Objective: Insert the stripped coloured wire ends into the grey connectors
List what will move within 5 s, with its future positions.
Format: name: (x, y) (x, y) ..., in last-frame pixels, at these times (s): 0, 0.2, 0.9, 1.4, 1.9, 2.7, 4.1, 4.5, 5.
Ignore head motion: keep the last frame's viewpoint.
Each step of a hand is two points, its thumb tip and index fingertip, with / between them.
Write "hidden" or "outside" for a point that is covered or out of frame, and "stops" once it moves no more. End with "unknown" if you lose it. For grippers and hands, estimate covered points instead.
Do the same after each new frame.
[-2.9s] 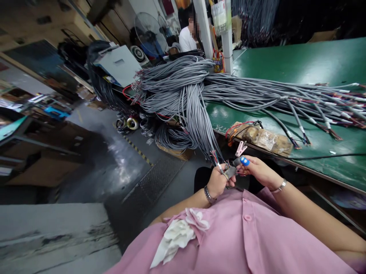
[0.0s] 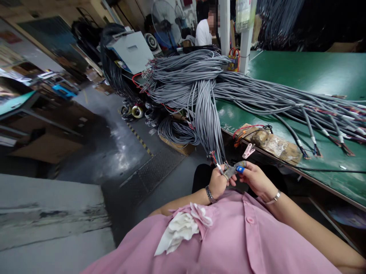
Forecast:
grey cable with coloured wire ends: (228, 169) (229, 170) (233, 163) (235, 162) (235, 163) (235, 163) (235, 161) (232, 164) (236, 172)
left hand: (234, 169)/(233, 175) (237, 171)/(236, 179) (241, 162)/(239, 170) (244, 161)/(241, 169) (244, 162)/(240, 170) (243, 162)/(241, 169) (241, 161)/(240, 165) (239, 165)/(238, 170) (246, 179)/(241, 183)
right hand: (237, 169)/(238, 170) (236, 168)/(238, 170) (257, 147)/(246, 154) (259, 146)/(247, 152) (261, 146)/(247, 153) (258, 147)/(245, 153) (257, 147)/(248, 149) (259, 150)/(247, 155) (241, 169)/(242, 172)

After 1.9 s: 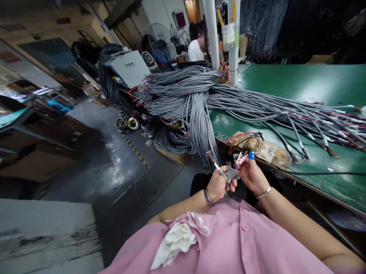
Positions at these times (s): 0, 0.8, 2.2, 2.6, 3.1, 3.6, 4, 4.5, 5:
grey cable with coloured wire ends: (228, 171) (228, 171) (229, 169) (226, 172) (230, 181) (227, 176) (225, 175) stops
left hand: (236, 170)/(233, 178) (235, 170)/(235, 177) (234, 169)/(233, 173) (232, 173)/(231, 178) (240, 187)/(235, 191) (235, 176)/(234, 184) (231, 174)/(232, 182) (233, 177)/(234, 185) (230, 176)/(230, 182)
right hand: (252, 154)/(240, 160) (249, 154)/(238, 161) (248, 154)/(240, 157) (250, 157)/(239, 163) (234, 177)/(236, 180) (237, 175)/(238, 177) (235, 173)/(235, 175) (232, 172)/(232, 174) (235, 173)/(236, 178)

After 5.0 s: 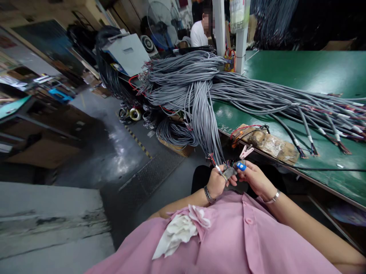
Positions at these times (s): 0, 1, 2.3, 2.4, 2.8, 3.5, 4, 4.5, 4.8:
grey cable with coloured wire ends: (228, 169) (232, 163) (233, 164) (232, 164) (230, 163) (231, 163) (232, 162) (232, 162) (228, 164)
left hand: (234, 169)/(234, 175) (240, 163)/(239, 170) (240, 163)/(239, 171) (240, 163)/(239, 170) (236, 163)/(237, 168) (238, 163)/(238, 169) (239, 161)/(238, 167) (239, 162)/(238, 168) (235, 165)/(235, 171)
right hand: (239, 166)/(239, 171) (254, 148)/(243, 153) (252, 148)/(244, 150) (254, 148)/(245, 151) (253, 148)/(245, 151) (256, 147)/(246, 150) (252, 148)/(244, 151) (252, 149)/(245, 149) (257, 150)/(245, 154)

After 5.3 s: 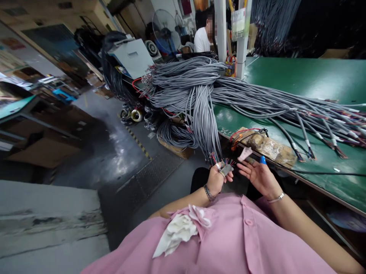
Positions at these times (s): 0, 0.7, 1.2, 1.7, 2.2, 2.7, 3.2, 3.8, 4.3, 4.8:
grey cable with coloured wire ends: (225, 167) (236, 175) (232, 180) (232, 172) (231, 169) (233, 168) (233, 174) (232, 171) (230, 170) (231, 174)
left hand: (230, 165)/(230, 171) (239, 180)/(241, 182) (239, 188)/(237, 184) (236, 171)/(236, 177) (235, 168)/(232, 176) (237, 168)/(233, 174) (240, 176)/(235, 182) (235, 169)/(235, 177) (232, 168)/(232, 173) (236, 176)/(234, 183)
right hand: (258, 158)/(249, 164) (248, 181)/(245, 175) (237, 178)/(238, 177) (242, 172)/(243, 173) (246, 174)/(244, 174) (251, 153)/(245, 159) (241, 173)/(239, 169) (239, 170)/(241, 170) (238, 171)/(240, 172) (237, 171)/(238, 173)

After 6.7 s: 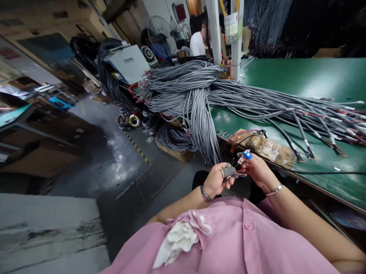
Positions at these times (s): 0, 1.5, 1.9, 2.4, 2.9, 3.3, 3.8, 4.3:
right hand: (246, 154)/(242, 159) (247, 154)/(242, 160) (248, 153)/(242, 159) (247, 155)/(243, 157) (250, 154)/(244, 159) (250, 153)/(243, 157) (252, 150)/(240, 155) (252, 150)/(241, 154)

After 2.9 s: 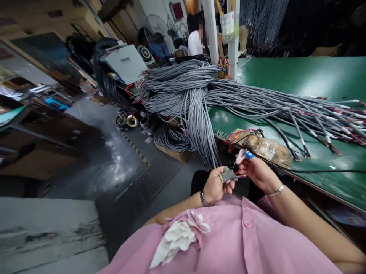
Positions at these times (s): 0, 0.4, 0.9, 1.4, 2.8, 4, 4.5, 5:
left hand: (233, 173)/(231, 178) (232, 168)/(232, 174) (231, 166)/(230, 171) (230, 168)/(230, 174) (229, 166)/(230, 173) (234, 176)/(232, 183) (231, 169)/(230, 176) (234, 168)/(231, 175)
right hand: (247, 153)/(241, 158) (247, 152)/(240, 157) (249, 150)/(237, 154) (249, 150)/(238, 154) (247, 154)/(242, 160) (237, 172)/(237, 173) (250, 156)/(239, 163) (250, 151)/(239, 158)

